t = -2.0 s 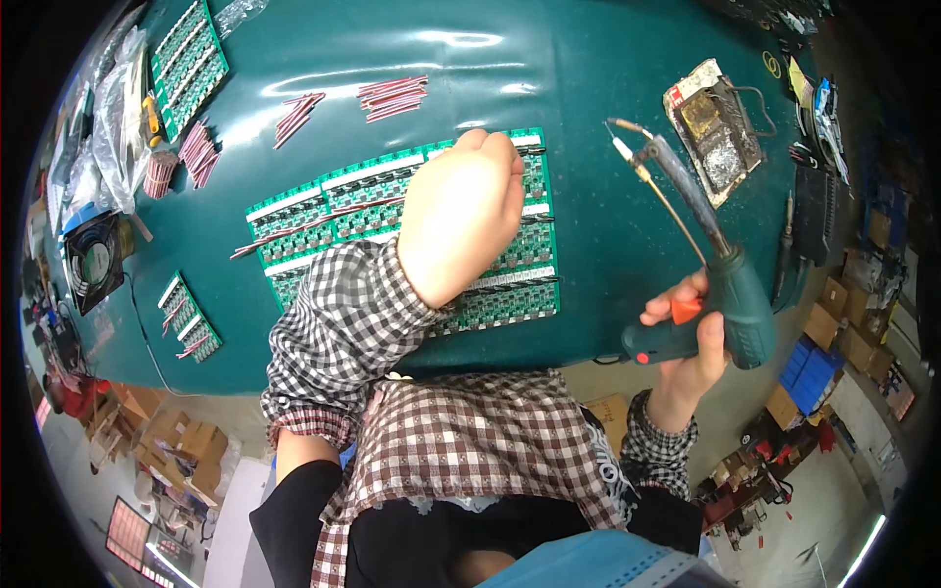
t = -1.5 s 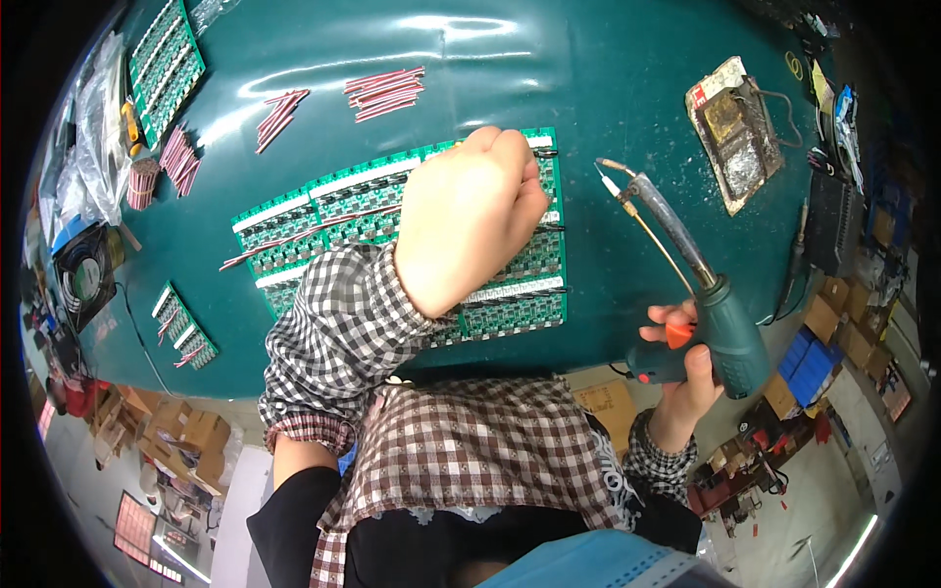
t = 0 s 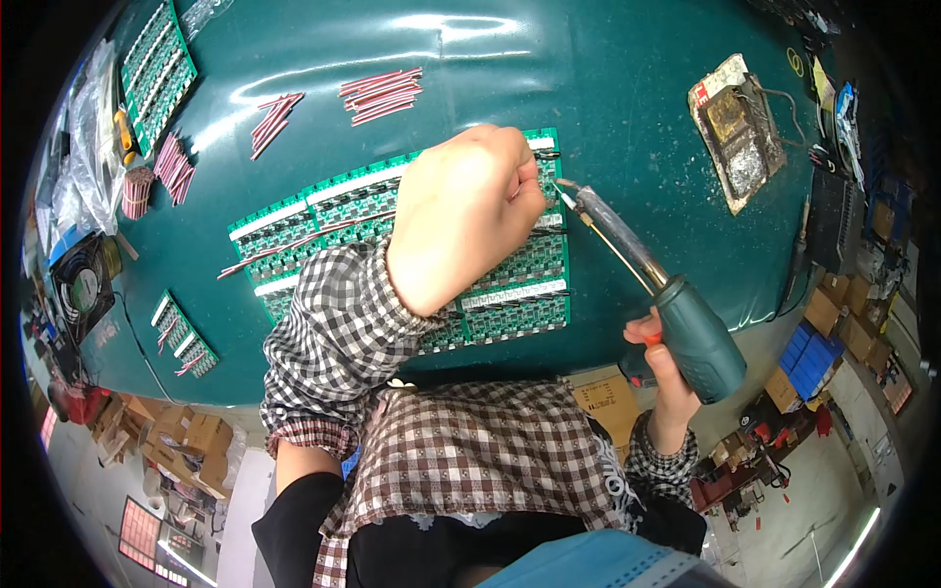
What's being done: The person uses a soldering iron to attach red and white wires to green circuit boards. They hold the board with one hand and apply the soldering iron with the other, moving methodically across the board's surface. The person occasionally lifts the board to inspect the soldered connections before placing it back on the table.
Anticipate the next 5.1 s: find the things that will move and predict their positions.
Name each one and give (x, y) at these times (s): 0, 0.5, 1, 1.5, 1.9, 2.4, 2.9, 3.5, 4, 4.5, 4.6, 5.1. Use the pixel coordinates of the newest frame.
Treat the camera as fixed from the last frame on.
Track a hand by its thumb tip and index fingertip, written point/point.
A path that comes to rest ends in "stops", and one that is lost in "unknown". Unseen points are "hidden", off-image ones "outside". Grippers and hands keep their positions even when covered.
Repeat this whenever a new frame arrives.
green soldering gun: (675, 298) (669, 295) (665, 297) (662, 296) (668, 296) (661, 295) (661, 295) (667, 296) (678, 296) (722, 301) (782, 330) (812, 350)
right hand: (634, 351)/(666, 299) (625, 347)/(662, 300) (619, 348)/(653, 308) (618, 347)/(647, 309) (621, 346)/(655, 307) (619, 344)/(649, 309) (618, 343)/(648, 310) (620, 346)/(654, 308) (638, 346)/(670, 301) (704, 347)/(705, 303) (757, 374)/(761, 326) (787, 358)/(795, 330)

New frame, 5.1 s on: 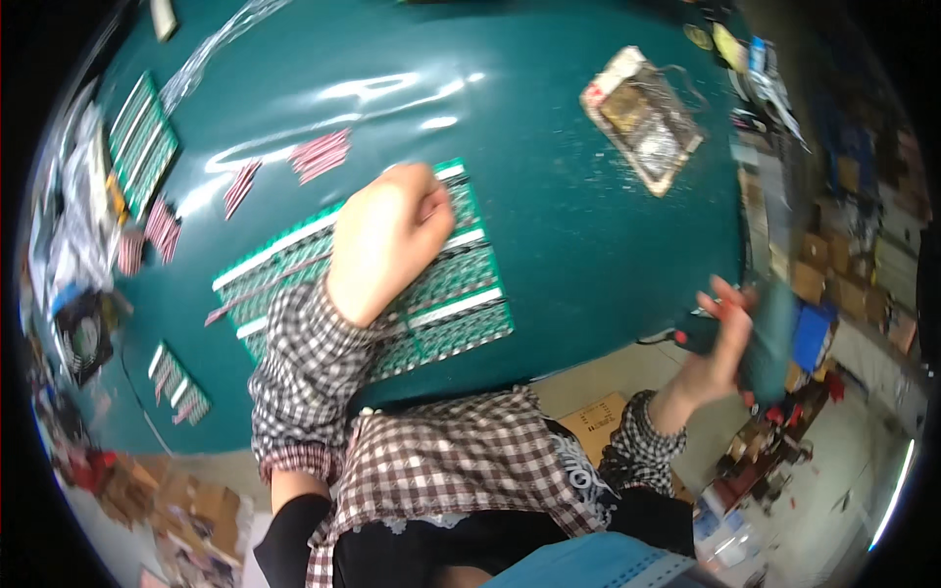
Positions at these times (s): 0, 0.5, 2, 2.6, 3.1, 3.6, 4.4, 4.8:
green soldering gun: (770, 301) (656, 281) (605, 288) (600, 292) stops
right hand: (743, 317)/(749, 289) (647, 330)/(636, 294) (570, 343)/(598, 295) (565, 346)/(598, 295) stops

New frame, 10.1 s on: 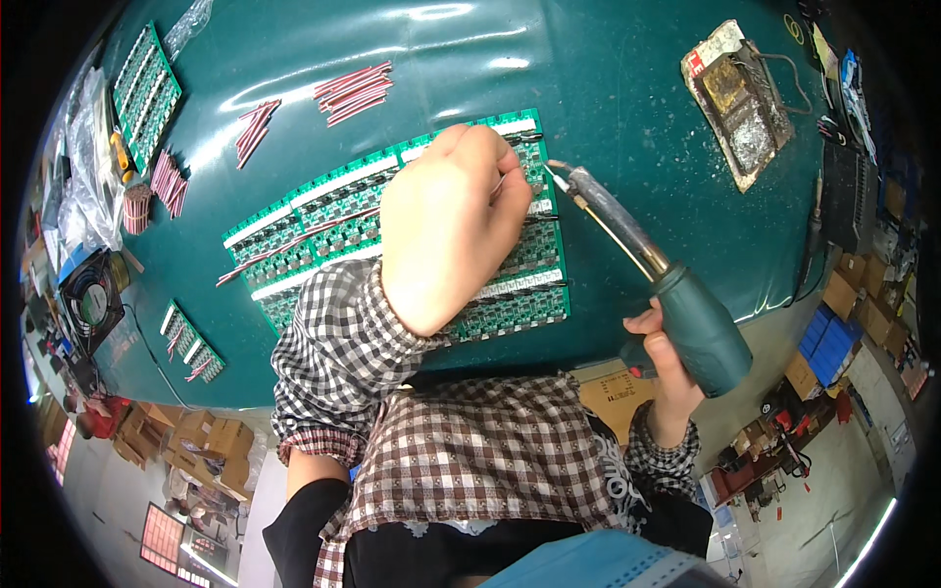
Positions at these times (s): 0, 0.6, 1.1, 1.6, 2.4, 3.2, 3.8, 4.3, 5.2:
green soldering gun: (678, 287) (716, 273) (715, 273) (809, 275) (705, 289) (679, 288) (671, 290) stops
left hand: (508, 177)/(499, 172) (489, 175)/(490, 169) (490, 174)/(488, 169) (496, 170)/(490, 163) (504, 181)/(496, 174) (501, 178)/(502, 167) (508, 179)/(504, 169) stops
right hand: (644, 336)/(658, 297) (709, 314)/(687, 281) (707, 316)/(687, 281) (800, 329)/(799, 305) (675, 346)/(671, 310) (649, 336)/(654, 301) (621, 346)/(665, 291) (615, 344)/(646, 307) (615, 344)/(644, 307)

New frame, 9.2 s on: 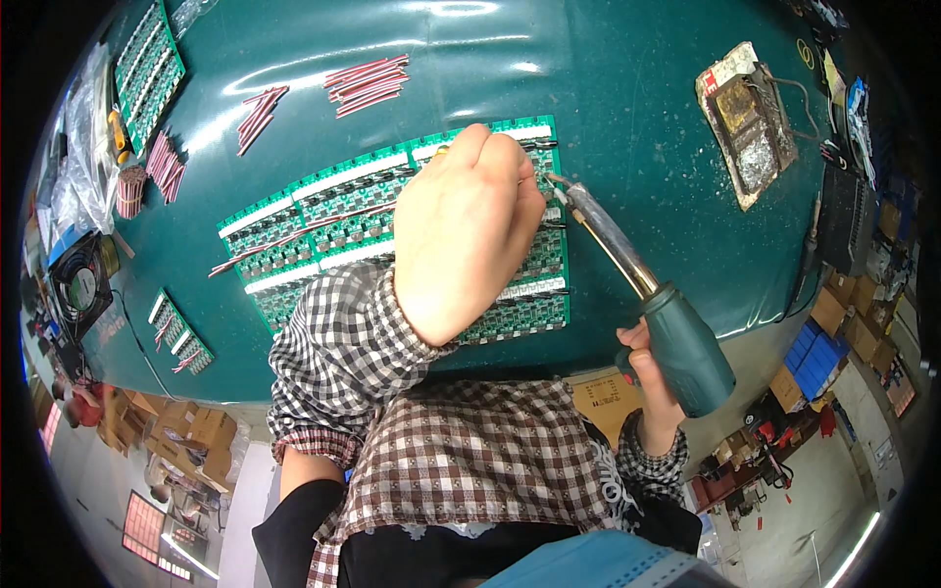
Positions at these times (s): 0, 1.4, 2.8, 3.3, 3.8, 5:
green soldering gun: (665, 304) (658, 306) (740, 339) (730, 326) (802, 340) (746, 292)
right hand: (613, 350)/(638, 322) (609, 349)/(634, 328) (729, 381)/(699, 335) (715, 373)/(685, 326) (791, 365)/(776, 329) (743, 339)/(717, 293)

